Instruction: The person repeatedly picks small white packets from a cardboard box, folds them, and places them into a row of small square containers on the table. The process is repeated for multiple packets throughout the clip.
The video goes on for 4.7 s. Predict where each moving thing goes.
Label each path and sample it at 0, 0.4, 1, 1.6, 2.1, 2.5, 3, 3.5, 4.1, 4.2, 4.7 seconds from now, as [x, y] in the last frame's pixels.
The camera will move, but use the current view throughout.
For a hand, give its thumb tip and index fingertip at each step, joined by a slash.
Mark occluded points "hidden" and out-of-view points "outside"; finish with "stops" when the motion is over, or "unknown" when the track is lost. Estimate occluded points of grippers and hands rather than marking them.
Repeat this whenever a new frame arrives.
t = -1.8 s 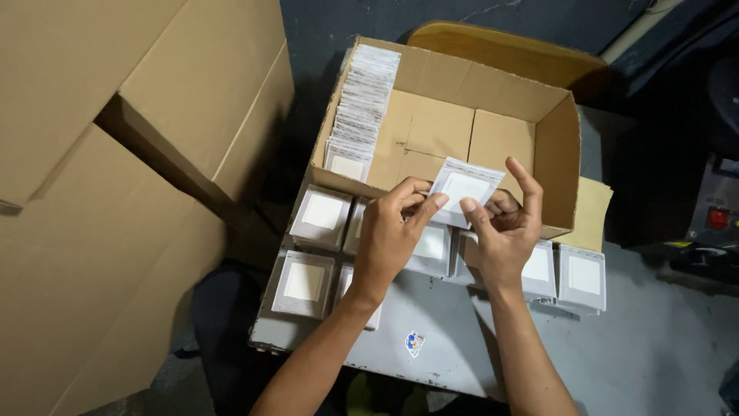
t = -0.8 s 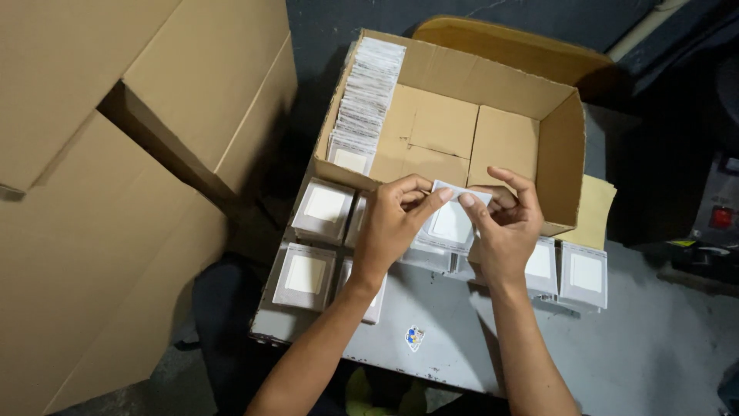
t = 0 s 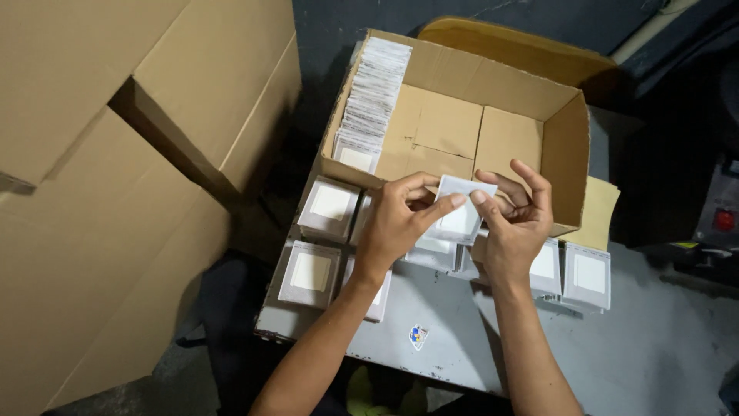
small bunch of white square packets: [460, 210] [453, 216] [455, 193] [470, 200] [464, 196] [456, 200] [460, 213] [450, 204] [307, 284] [303, 286] [298, 285]
left hand: [467, 200]/[458, 193] [450, 188]/[444, 196] [459, 198]/[444, 177] [455, 211]/[451, 171] [449, 191]/[445, 170] [445, 185]/[442, 186] [453, 197]/[443, 198] [390, 219]/[387, 191] [272, 283]/[276, 271] [277, 287]/[280, 273] [276, 294]/[277, 281]
right hand: [476, 194]/[519, 163] [478, 191]/[515, 162] [462, 197]/[505, 156] [473, 198]/[503, 163] [462, 202]/[482, 184] [453, 200]/[476, 173] [482, 187]/[478, 199] [471, 204]/[489, 174] [325, 296]/[321, 270] [319, 293]/[315, 271] [318, 287]/[324, 258]

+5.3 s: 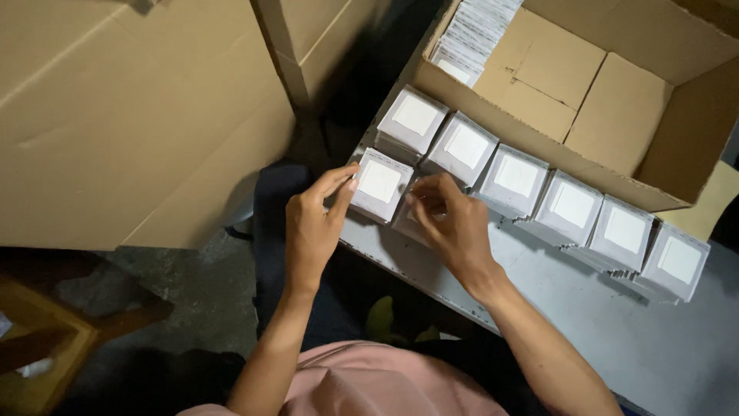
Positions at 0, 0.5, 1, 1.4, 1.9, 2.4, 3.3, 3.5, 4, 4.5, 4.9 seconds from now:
small bunch of white square packets: [454, 69] [454, 69] [454, 69] [454, 69] [454, 69] [465, 70] [554, 114] [570, 129] [627, 115] [632, 128] [602, 151]
left hand: [356, 178]/[361, 165] [360, 180]/[365, 167] [376, 160]/[376, 142] [445, 84]/[450, 65] [448, 45]/[487, 39] [464, 43]/[486, 38] [534, 121]/[527, 102] [552, 136]/[546, 116] [628, 149]/[616, 114] [659, 125]/[640, 107] [622, 114]/[616, 122]
right hand: [408, 200]/[412, 185] [411, 206]/[409, 191] [421, 198]/[426, 194] [468, 168]/[469, 178] [498, 90]/[496, 92] [478, 81]/[477, 80] [540, 138]/[573, 110] [566, 151]/[602, 122] [638, 146]/[668, 138] [637, 144]/[697, 124] [610, 155]/[625, 149]

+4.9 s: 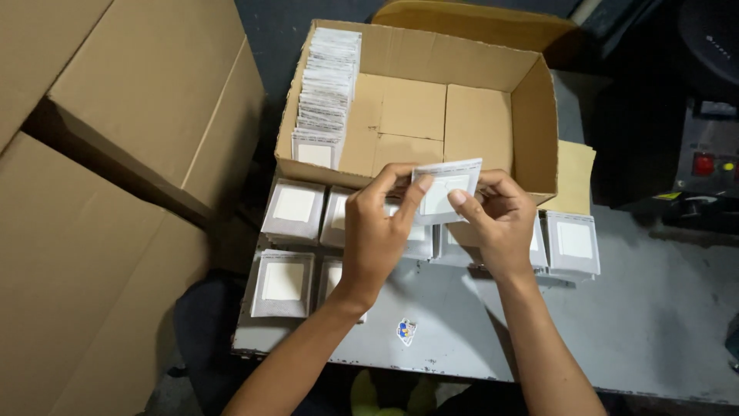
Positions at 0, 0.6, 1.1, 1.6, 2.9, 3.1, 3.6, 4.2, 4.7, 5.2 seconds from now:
small bunch of white square packets: [446, 192] [454, 196] [446, 207] [443, 215] [445, 215] [454, 212] [438, 199] [447, 199] [467, 191] [417, 209]
left hand: [422, 175]/[426, 179] [436, 192]/[414, 146] [439, 188]/[434, 194] [439, 189]/[431, 200] [440, 191]/[427, 199] [449, 202]/[432, 209] [437, 186]/[423, 195] [433, 182]/[404, 148] [444, 201]/[441, 188] [394, 205]/[393, 196]
right hand: [454, 192]/[465, 182] [455, 194]/[465, 201] [450, 196]/[461, 175] [443, 201]/[449, 183] [455, 189]/[478, 151] [462, 184]/[487, 151] [444, 194]/[463, 155] [440, 210]/[462, 163] [450, 192]/[467, 176] [448, 194]/[454, 184]

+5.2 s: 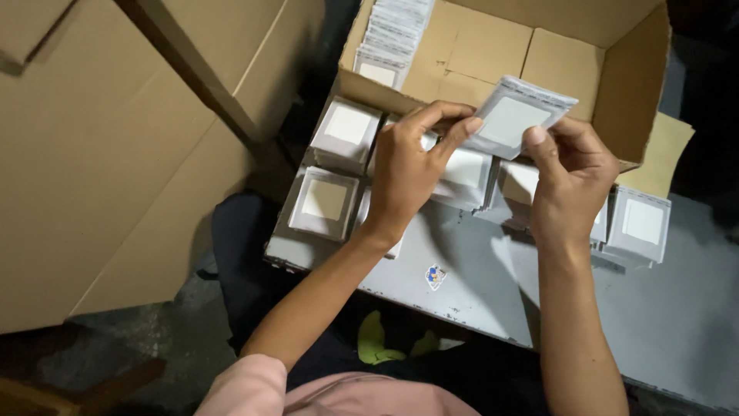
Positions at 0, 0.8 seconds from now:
small bunch of white square packets: [516, 119] [324, 203]
left hand: [477, 123]/[474, 117] [304, 207]/[297, 196]
right hand: [532, 129]/[540, 122] [351, 219]/[353, 204]

